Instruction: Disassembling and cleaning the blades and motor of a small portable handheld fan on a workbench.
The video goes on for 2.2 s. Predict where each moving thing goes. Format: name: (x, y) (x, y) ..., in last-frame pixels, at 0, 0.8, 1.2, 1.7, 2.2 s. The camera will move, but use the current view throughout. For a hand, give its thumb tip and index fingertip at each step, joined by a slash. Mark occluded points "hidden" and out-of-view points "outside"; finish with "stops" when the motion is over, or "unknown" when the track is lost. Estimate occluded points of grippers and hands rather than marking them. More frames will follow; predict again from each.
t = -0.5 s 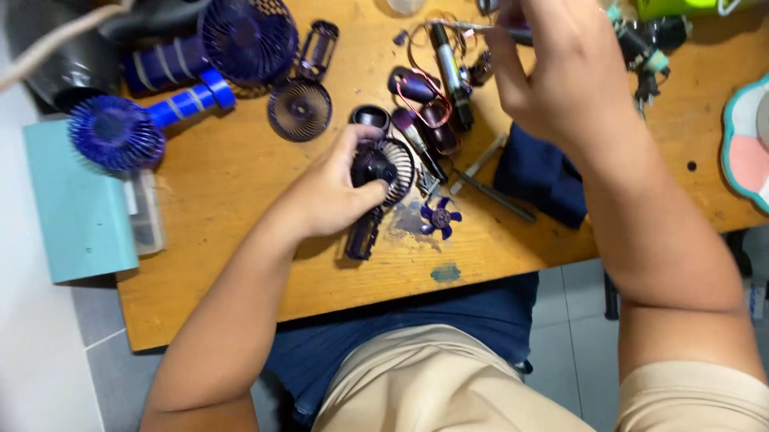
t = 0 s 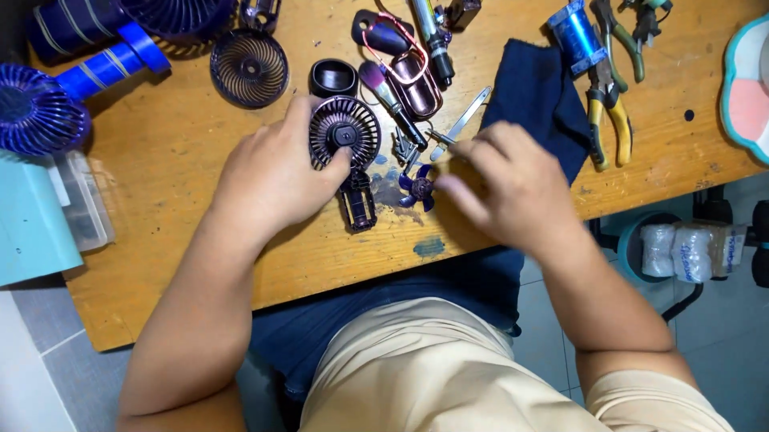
small purple fan blade: (419, 188) (412, 174) (379, 133) (373, 147) (360, 151)
dark navy cloth: (537, 102) (537, 102) (528, 90) (423, 80) (397, 187)
dark purple opened handheld fan body: (348, 154) (344, 176) stops
left hand: (347, 151)/(319, 111) (405, 187)/(407, 198) (372, 148)/(377, 152) (369, 165)/(375, 137) (368, 160)/(374, 141)
right hand: (438, 179)/(462, 148) (409, 196)/(427, 176) (516, 125)/(520, 123) (478, 134)/(469, 135) (410, 145)/(397, 144)

